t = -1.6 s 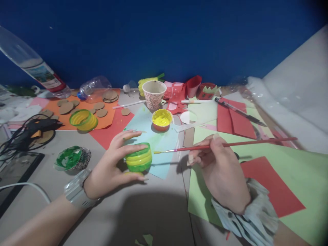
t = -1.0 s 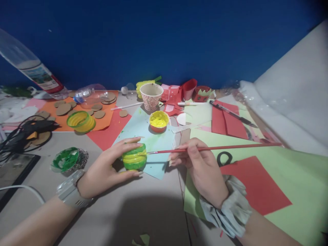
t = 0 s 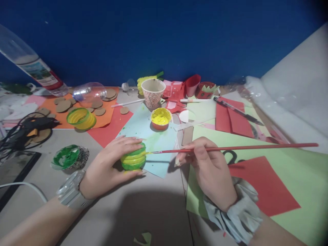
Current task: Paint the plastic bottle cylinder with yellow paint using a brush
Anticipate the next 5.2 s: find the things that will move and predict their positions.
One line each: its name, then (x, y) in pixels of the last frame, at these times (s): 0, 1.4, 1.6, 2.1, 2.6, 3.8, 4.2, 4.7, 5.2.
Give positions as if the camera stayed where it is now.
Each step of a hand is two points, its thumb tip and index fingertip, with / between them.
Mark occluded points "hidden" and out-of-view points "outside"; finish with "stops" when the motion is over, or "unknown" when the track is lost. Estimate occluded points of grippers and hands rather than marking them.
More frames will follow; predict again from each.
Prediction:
green and yellow painted plastic cylinder: (134, 157) (133, 155) (131, 154) (130, 153) (130, 153) (129, 152) (130, 152) (136, 161) (137, 171)
long red paintbrush: (225, 148) (226, 160) (228, 157) (225, 160) (217, 156) (226, 156) (226, 156) (243, 153) (235, 153)
left hand: (142, 172)/(142, 147) (141, 169)/(141, 143) (138, 167)/(137, 140) (135, 163)/(134, 139) (135, 164)/(134, 140) (133, 162)/(130, 139) (132, 162)/(130, 140) (138, 175)/(143, 152) (136, 208)/(142, 168)
right hand: (196, 142)/(188, 150) (191, 151)/(181, 157) (193, 147)/(185, 155) (180, 150)/(176, 156) (181, 150)/(177, 155) (182, 147)/(179, 153) (180, 149)/(177, 155) (226, 137)/(208, 142) (221, 138)/(202, 144)

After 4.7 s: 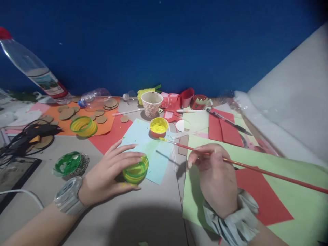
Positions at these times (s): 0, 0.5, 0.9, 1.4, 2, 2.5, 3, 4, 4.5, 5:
green and yellow painted plastic cylinder: (135, 168) (136, 178) (139, 176) (138, 181) (136, 182) (136, 188) (134, 186) (136, 194) (136, 196) (134, 198)
long red paintbrush: (228, 161) (222, 161) (238, 168) (271, 186) (267, 186) (265, 185) (261, 183) (260, 186) (251, 184) (230, 183)
left hand: (136, 182)/(142, 159) (133, 215)/(140, 175) (155, 199)/(143, 187) (138, 198)/(134, 197) (119, 193)/(134, 198) (120, 194)/(133, 204) (127, 205)/(135, 195) (127, 241)/(139, 204) outside/(142, 212) outside/(133, 215)
right hand: (215, 147)/(199, 151) (210, 147)/(195, 153) (213, 148)/(196, 156) (224, 158)/(204, 163) (223, 161)/(205, 166) (220, 160)/(201, 166) (218, 158)/(198, 164) (216, 162)/(196, 166) (214, 162)/(195, 167) (201, 160)/(188, 159)

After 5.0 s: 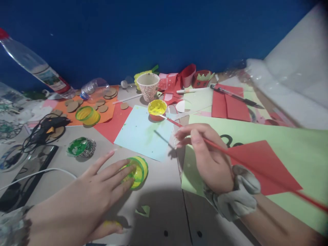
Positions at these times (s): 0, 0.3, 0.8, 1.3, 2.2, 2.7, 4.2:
green and yellow painted plastic cylinder: (135, 172) (130, 167) (120, 177) (125, 177) (130, 179) stops
long red paintbrush: (220, 149) (191, 157) (191, 131) hidden (108, 165) (112, 173) (115, 161)
left hand: (130, 225)/(135, 185) (134, 213)/(139, 177) (124, 215)/(138, 153) (135, 214)/(146, 152) (138, 220)/(146, 173) (140, 221)/(151, 170) (141, 210)/(150, 170)
right hand: (193, 132)/(180, 132) (180, 147)/(164, 133) (195, 135)/(188, 96) unknown

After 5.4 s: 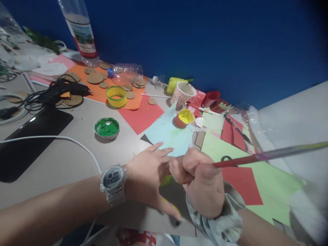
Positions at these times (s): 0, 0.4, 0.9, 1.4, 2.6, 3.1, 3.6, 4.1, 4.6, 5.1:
green and yellow painted plastic cylinder: (165, 179) (165, 181) (164, 184) (164, 185) (162, 194) (161, 193) (162, 192) stops
long red paintbrush: (231, 163) (238, 174) (246, 176) (252, 182) (254, 200) (252, 203) (252, 212) (258, 216) (265, 203) (256, 196)
left hand: (181, 221)/(188, 170) (181, 229)/(191, 176) (180, 230)/(188, 177) (178, 229)/(188, 175) (170, 241)/(182, 193) (168, 243)/(175, 194) (171, 242)/(185, 187) (174, 238)/(181, 186) (179, 244)/(181, 190) (178, 239)/(180, 189)
right hand: (209, 161)/(195, 182) (207, 174)/(189, 192) (219, 180)/(195, 198) (224, 184)/(197, 199) (233, 206)/(204, 212) (231, 217)/(202, 218) (222, 217)/(200, 214) (238, 228)/(206, 215) (237, 207)/(203, 204) (233, 201)/(199, 202)

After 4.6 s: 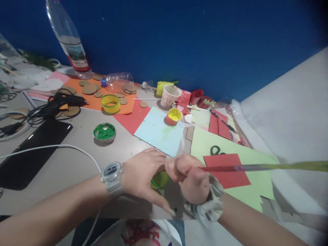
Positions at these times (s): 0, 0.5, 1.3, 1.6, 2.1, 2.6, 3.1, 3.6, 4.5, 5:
long red paintbrush: (223, 168) (218, 165) (213, 158) (214, 159) (212, 156) (211, 158) (218, 163) (212, 154) (206, 161) (208, 167)
left hand: (173, 218)/(174, 178) (172, 214)/(173, 177) (170, 203)/(170, 176) (171, 199)/(168, 178) (171, 196)/(169, 178) (171, 199)/(172, 179) (172, 203)/(171, 179) (170, 200)/(170, 183) (174, 197)/(184, 178) (171, 191)/(173, 182)
right hand: (202, 173)/(187, 181) (200, 169)/(183, 179) (189, 172)/(179, 178) (190, 170)/(180, 178) (187, 167)/(178, 176) (184, 169)/(176, 177) (199, 170)/(183, 179) (185, 166)/(179, 176) (178, 166)/(173, 176) (180, 166)/(172, 175)

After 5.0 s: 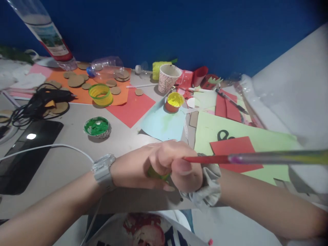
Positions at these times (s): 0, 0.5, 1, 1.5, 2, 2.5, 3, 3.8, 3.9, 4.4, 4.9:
green and yellow painted plastic cylinder: (158, 172) (160, 170) (158, 170) (153, 162) (157, 164) (149, 144) (150, 144) (184, 153) (185, 148) (165, 131) (166, 130)
long red paintbrush: (218, 159) (241, 142) (234, 163) outside (273, 90) (257, 98) (259, 99) (247, 106) (247, 105) (307, 109) (244, 91)
left hand: (173, 186)/(175, 175) (174, 190)/(176, 170) (175, 193)/(178, 167) (156, 186)/(168, 143) (168, 177)/(176, 155) (143, 122)/(157, 124) (148, 126)/(156, 125) (186, 130)/(196, 135) (189, 126)/(196, 131) (175, 138)/(179, 114) (172, 137)/(178, 109)
right hand: (178, 163)/(172, 171) (206, 154)/(190, 169) (195, 163)/(187, 175) unknown

